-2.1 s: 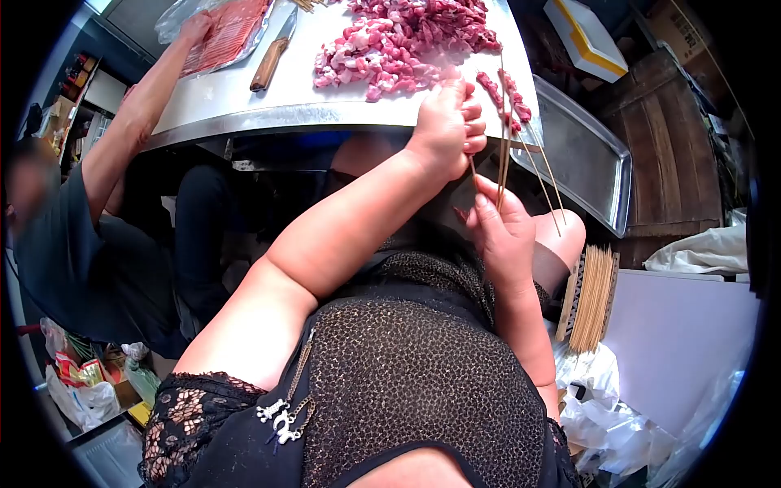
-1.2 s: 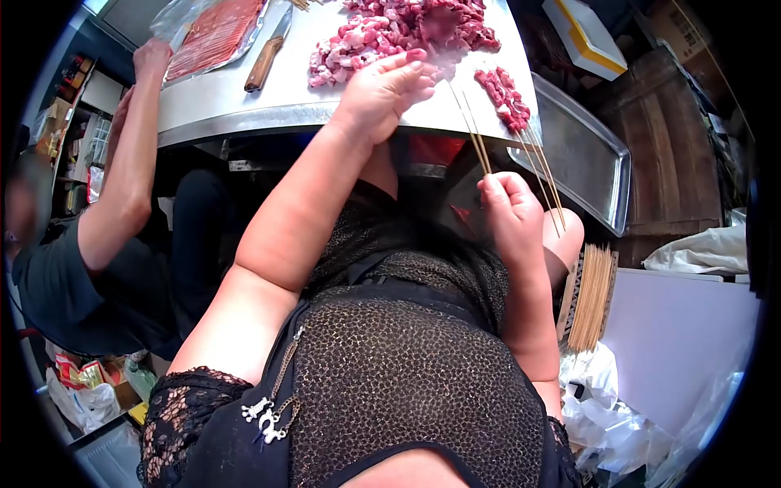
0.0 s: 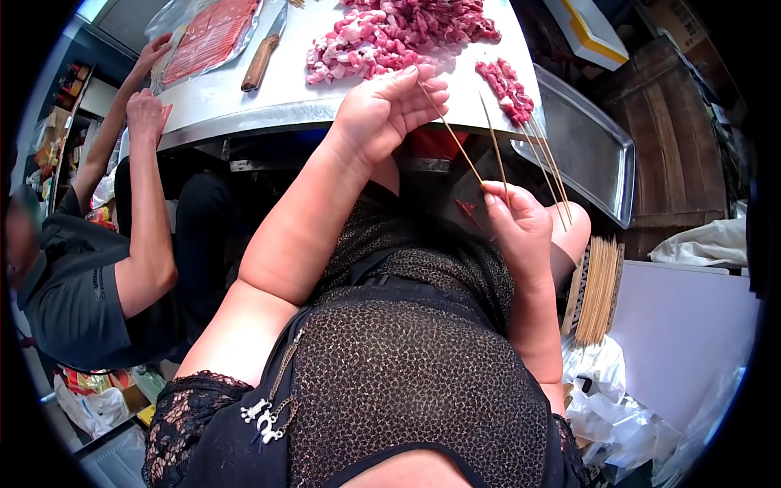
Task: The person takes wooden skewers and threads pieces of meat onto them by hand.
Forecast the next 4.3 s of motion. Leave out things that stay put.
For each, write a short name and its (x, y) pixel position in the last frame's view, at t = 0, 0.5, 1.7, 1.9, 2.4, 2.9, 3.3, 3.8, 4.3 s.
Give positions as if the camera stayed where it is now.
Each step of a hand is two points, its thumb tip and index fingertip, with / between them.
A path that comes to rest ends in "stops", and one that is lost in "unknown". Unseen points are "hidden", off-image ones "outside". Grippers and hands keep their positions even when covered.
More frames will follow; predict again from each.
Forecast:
wooden skewer: (454, 137) (459, 138) (456, 126) (457, 128) (438, 132) (438, 134) (434, 134) (442, 131) (454, 136)
wooden skewer: (498, 156) (502, 153) (500, 146) (499, 149) (485, 151) (481, 148) (470, 138) (491, 146) (506, 155)
red piece of meat: (417, 73) (430, 79) (454, 123) (456, 126) (441, 137) (438, 137) (429, 126) (443, 136) (457, 145)
pale fatty piece of meat: hidden hidden hidden (369, 71) (393, 64) (401, 75) (413, 80) (414, 65) (433, 89)
left hand: (410, 70)/(430, 72) (426, 73)/(440, 74) (364, 92)/(354, 89) (368, 77)/(366, 81) (386, 66)/(405, 65) (395, 73)/(414, 70) (417, 83)/(431, 79) (407, 63)/(424, 57) (413, 75)/(432, 66)
right hand: (490, 198)/(487, 186) (486, 199)/(483, 185) (483, 185)/(479, 170) (482, 187)/(477, 172) (473, 195)/(469, 182) (470, 195)/(466, 182) (458, 184)/(451, 172) (478, 198)/(470, 183) (485, 208)/(479, 192)

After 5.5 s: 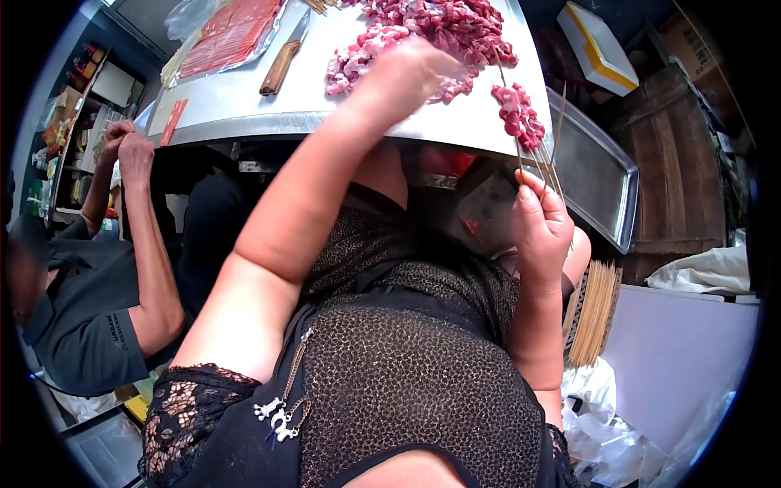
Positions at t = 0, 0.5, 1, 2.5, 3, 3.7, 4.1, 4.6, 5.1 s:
wooden skewer: (512, 128) (487, 142) (473, 148) (488, 149) (498, 165) (494, 157) (470, 153) stops
wooden skewer: (555, 146) (525, 170) (513, 174) (526, 175) (533, 190) (531, 183) (509, 180) stops
red piece of meat: (514, 129) (484, 141) (475, 157) (489, 153) (498, 168) (493, 161) (472, 159) stops
pale fatty piece of meat: (508, 107) (479, 120) (468, 138) (484, 136) (495, 151) (490, 143) (467, 143) stops
pink piece of meat: hidden (439, 48) (442, 77) (477, 119) (488, 136) (483, 128) (460, 130) stops
pink piece of meat: hidden hidden hidden hidden hidden (435, 75) (441, 79) (445, 85) (450, 89)
left hand: (433, 73)/(454, 64) (431, 50)/(440, 53) (439, 72)/(452, 78) (448, 58)/(455, 69) (405, 94)/(399, 82) (434, 86)/(429, 86) (441, 87)/(463, 89) (443, 86)/(464, 91) (448, 93)/(469, 99)
right hand: (524, 189)/(520, 173) (503, 204)/(497, 188) (494, 216)/(490, 202) (504, 211)/(500, 197) (511, 226)/(506, 212) (508, 220)/(505, 205) (492, 216)/(487, 203) (493, 222)/(487, 209) (486, 219)/(483, 205)

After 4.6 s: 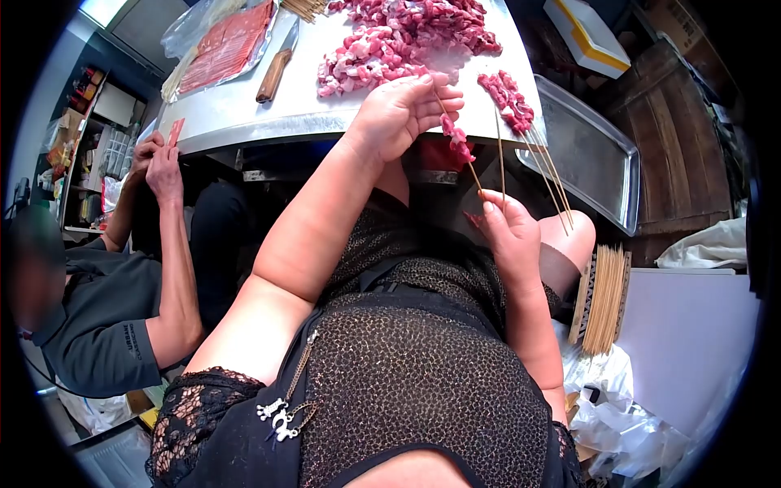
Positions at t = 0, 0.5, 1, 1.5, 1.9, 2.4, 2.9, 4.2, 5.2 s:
wooden skewer: (459, 143) (461, 144) (468, 136) (459, 147) (463, 152) (469, 148) (458, 148) (457, 143) (527, 135)
wooden skewer: (502, 165) (499, 163) (508, 155) (493, 168) (505, 171) (510, 168) (500, 163) (495, 169) (546, 97)
pale fatty piece of meat: (455, 135) (456, 132) (463, 120) (453, 133) (458, 140) (463, 139) (451, 137) hidden hidden
pink piece of meat: (448, 124) (449, 119) (457, 109) (453, 118) (451, 125) (453, 126) (444, 124) hidden hidden
pink piece of meat: (427, 76) (431, 79) (442, 83) (440, 93) (438, 84) (438, 87) (435, 107) hidden hidden
left hand: (425, 76)/(447, 80) (429, 83)/(451, 87) (441, 91)/(463, 95) (439, 93)/(451, 88) (432, 85)/(444, 81) (427, 87)/(444, 84) (424, 99)/(445, 98) (422, 74)/(452, 85) (379, 45)/(389, 48)
right hand: (487, 206)/(482, 194) (481, 203)/(477, 190) (488, 194)/(482, 180) (480, 209)/(479, 192) (486, 216)/(483, 199) (501, 210)/(498, 194) (485, 209)/(478, 195) (480, 208)/(479, 191) (555, 145)/(555, 127)

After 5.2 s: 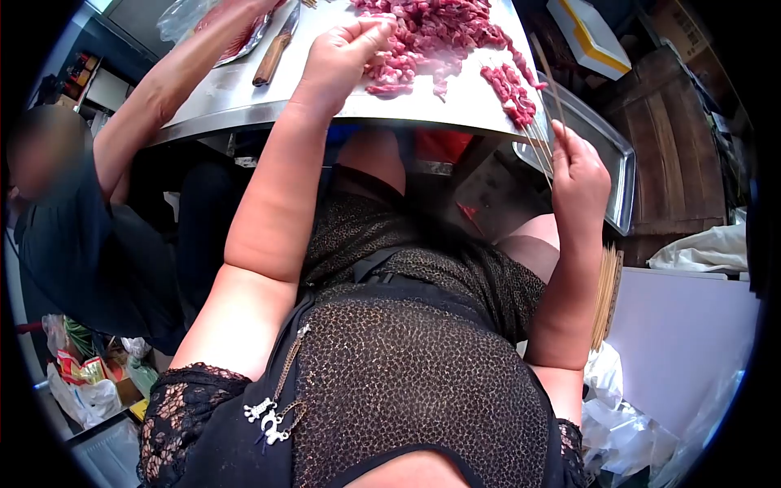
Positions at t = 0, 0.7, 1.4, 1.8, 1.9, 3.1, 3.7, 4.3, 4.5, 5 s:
wooden skewer: (553, 93) (467, 119) (462, 123) (463, 123) (463, 124) (467, 125) (465, 131) (470, 123) (460, 89) (476, 109)
long strip of meat: (390, 24) (424, 62) (428, 66) (429, 66) (432, 70) (461, 113) (458, 113) (468, 120) (459, 88) (471, 97)
left hand: (386, 29)/(396, 33) (412, 61)/(439, 68) (436, 69)/(448, 68) (435, 70)/(447, 67) (439, 74)/(451, 69) (451, 91)/(467, 94) (444, 98)/(463, 101) (461, 113)/(480, 119) (450, 67)/(459, 69) (425, 24)/(422, 30)
right hand: (560, 140)/(560, 122) (485, 165)/(479, 153) (492, 182)/(487, 161) (490, 182)/(486, 160) (489, 180)/(484, 158) (489, 180)/(485, 161) (485, 181)/(482, 161) (477, 152)/(467, 141) (488, 162)/(479, 152) (496, 179)/(488, 168)

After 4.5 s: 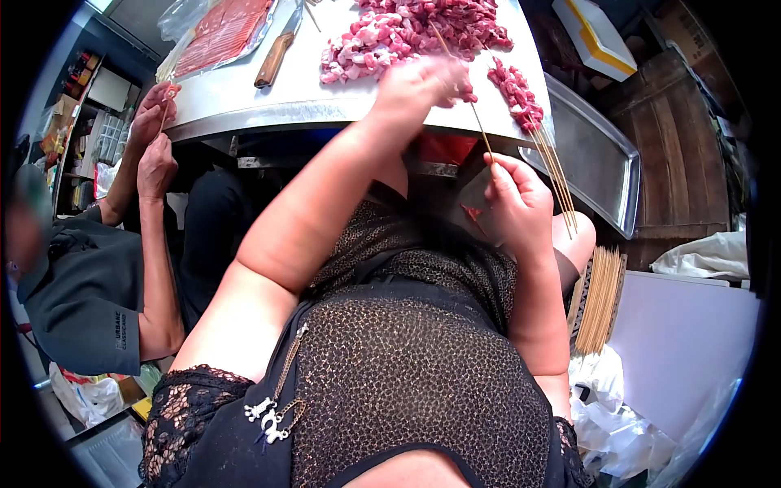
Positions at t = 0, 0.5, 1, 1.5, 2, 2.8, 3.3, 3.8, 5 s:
wooden skewer: (467, 94) (483, 115) (484, 115) (456, 129) (460, 130) (454, 132) (463, 132) (462, 138) (495, 121)
long strip of meat: (466, 93) (479, 102) (481, 106) (451, 121) (455, 122) (450, 124) (461, 130) (461, 134) (496, 130)
pink fatty piece of meat: hidden (439, 21) (431, 53) (424, 62) (409, 56) (411, 61) (427, 60) (433, 71) (486, 96)
left hand: (458, 71)/(466, 74) (432, 26)/(429, 32) (422, 58)/(433, 65) (422, 68)/(437, 63) (401, 53)/(429, 58) (408, 65)/(433, 67) (414, 54)/(437, 58) (418, 60)/(442, 67) (466, 81)/(466, 74)
right hand: (495, 169)/(486, 159) (503, 186)/(495, 175) (505, 186)/(502, 167) (491, 198)/(487, 178) (496, 202)/(493, 182) (488, 201)/(484, 184) (495, 209)/(492, 190) (490, 208)/(489, 189) (506, 188)/(500, 168)

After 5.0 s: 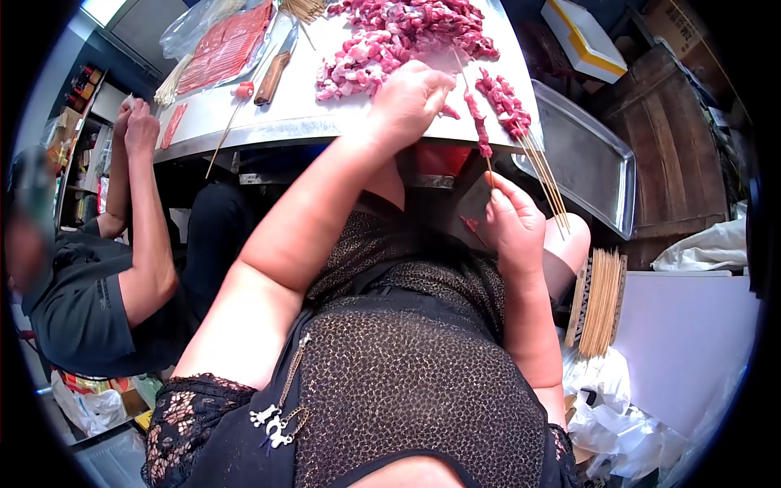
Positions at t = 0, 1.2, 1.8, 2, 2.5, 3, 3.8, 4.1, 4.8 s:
wooden skewer: (481, 128) (472, 147) (460, 152) (455, 150) (465, 156) (470, 156) (467, 149) (452, 149) (531, 154)
long strip of meat: (482, 137) (473, 152) (465, 163) (461, 163) (468, 165) (475, 168) (469, 155) hidden hidden
pink fatty piece of meat: (471, 105) (458, 120) (449, 136) (444, 135) (452, 136) (459, 139) (459, 131) hidden hidden
small red piece of meat: hidden hidden (418, 65) (406, 62) (416, 61) (430, 83) (450, 111) hidden hidden
left hand: (451, 92)/(452, 85) (424, 67)/(429, 63) (417, 65)/(428, 65) (404, 63)/(417, 62) (413, 64)/(426, 63) (418, 79)/(440, 81) (445, 100)/(464, 102) (448, 98)/(466, 105) (464, 125)/(458, 110)
right hand: (494, 193)/(488, 174) (487, 207)/(482, 188) (484, 215)/(479, 197) (482, 216)/(476, 197) (485, 218)/(481, 198) (496, 216)/(492, 198) (485, 207)/(475, 192) (467, 207)/(460, 191) (622, 186)/(625, 171)

